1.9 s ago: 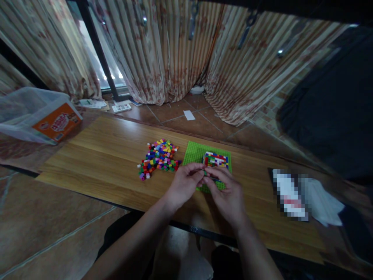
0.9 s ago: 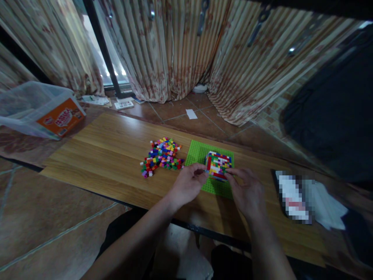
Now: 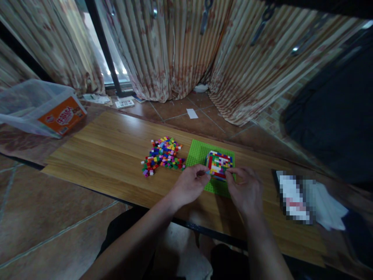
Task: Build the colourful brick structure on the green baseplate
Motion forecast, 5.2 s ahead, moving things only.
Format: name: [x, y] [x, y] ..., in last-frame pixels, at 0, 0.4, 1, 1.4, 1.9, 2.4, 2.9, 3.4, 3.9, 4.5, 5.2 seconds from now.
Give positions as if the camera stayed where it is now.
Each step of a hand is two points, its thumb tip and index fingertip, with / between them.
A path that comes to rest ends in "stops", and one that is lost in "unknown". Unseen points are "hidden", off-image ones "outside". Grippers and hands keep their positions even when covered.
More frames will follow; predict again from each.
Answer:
left hand: [212, 177]/[213, 175] [211, 177]/[212, 175] [211, 177]/[212, 176] [211, 178]/[213, 176] [209, 175]/[210, 174] [211, 180]/[210, 172] [210, 183]/[211, 174] [164, 149]/[166, 147] [148, 183]/[149, 167] [160, 176]/[159, 167] [150, 159]/[157, 159]
right hand: [228, 171]/[226, 173] [227, 172]/[224, 172] [226, 171]/[223, 173] [225, 172]/[222, 173] [226, 172]/[222, 172] [225, 171]/[222, 172] [223, 169]/[218, 168] [182, 173]/[178, 167] [177, 170]/[183, 156] [172, 172]/[169, 163] [165, 182]/[167, 167]

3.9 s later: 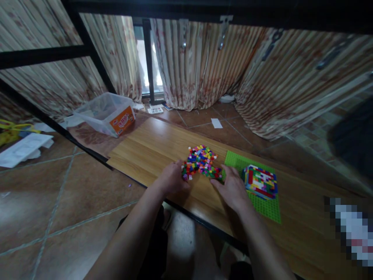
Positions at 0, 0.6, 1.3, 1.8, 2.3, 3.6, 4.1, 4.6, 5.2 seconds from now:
small blue brick: hidden hidden hidden [216, 169] [238, 174] [274, 186] [273, 186] [272, 185] hidden
small orange brick: hidden hidden hidden [212, 167] [234, 174] [250, 180] stops
left hand: [188, 186]/[187, 170] [198, 180]/[196, 172] [190, 163]/[194, 164] [214, 169]/[214, 170] [243, 179]/[236, 179] [256, 184]/[251, 183] stops
right hand: [213, 178]/[219, 165] [209, 178]/[206, 169] [202, 187]/[204, 173] [220, 173]/[218, 169] [238, 177]/[235, 174] [276, 189]/[271, 187] [277, 189]/[270, 186] [272, 187]/[272, 185] [275, 186]/[275, 184]

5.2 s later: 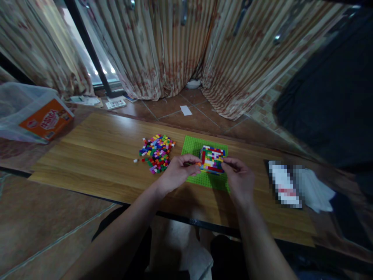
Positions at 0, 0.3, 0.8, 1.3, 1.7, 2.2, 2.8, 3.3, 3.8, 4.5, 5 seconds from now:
small orange brick: [200, 164] [201, 166] [201, 164] [203, 164] [210, 164] [207, 164] [207, 165] [207, 165] [205, 164] stops
left hand: [203, 168]/[202, 164] [204, 171]/[205, 165] [203, 168]/[204, 158] [200, 168]/[200, 162] [195, 168]/[199, 164] [198, 170]/[203, 166] [198, 171]/[203, 167] [200, 168]/[203, 167] stops
right hand: [223, 162]/[223, 161] [209, 164]/[206, 161] [204, 166]/[200, 164] [206, 166]/[201, 164] [214, 164]/[210, 162] [209, 164]/[207, 164] stops

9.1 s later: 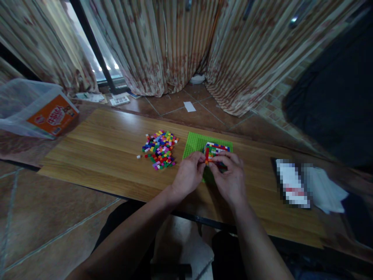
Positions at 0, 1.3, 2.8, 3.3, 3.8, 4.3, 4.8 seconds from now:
green baseplate with colourful brick structure: [209, 158] [211, 163] [204, 166] stops
left hand: [203, 164]/[207, 164] [205, 169]/[206, 162] [171, 163]/[174, 163] [172, 160]/[175, 163] [190, 154]/[195, 155] [192, 154]/[195, 155] [191, 153]/[198, 154]
right hand: [212, 162]/[211, 161] [225, 149]/[221, 150] [205, 156]/[207, 153] stops

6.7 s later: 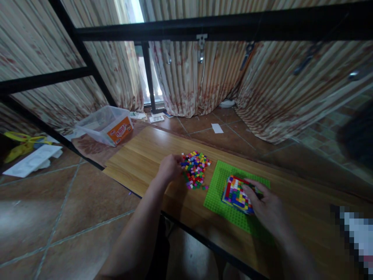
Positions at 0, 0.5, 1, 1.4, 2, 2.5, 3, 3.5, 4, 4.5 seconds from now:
small white brick: hidden hidden hidden hidden [186, 153] [202, 159] hidden hidden hidden hidden
left hand: [181, 167]/[184, 165] [185, 161]/[188, 159] [185, 162]/[188, 162] [186, 158]/[187, 157] [185, 154]/[187, 153] [207, 161]/[205, 161] [197, 170]/[203, 166] [193, 172]/[201, 169] [197, 169]/[201, 164] [196, 162]/[198, 163]

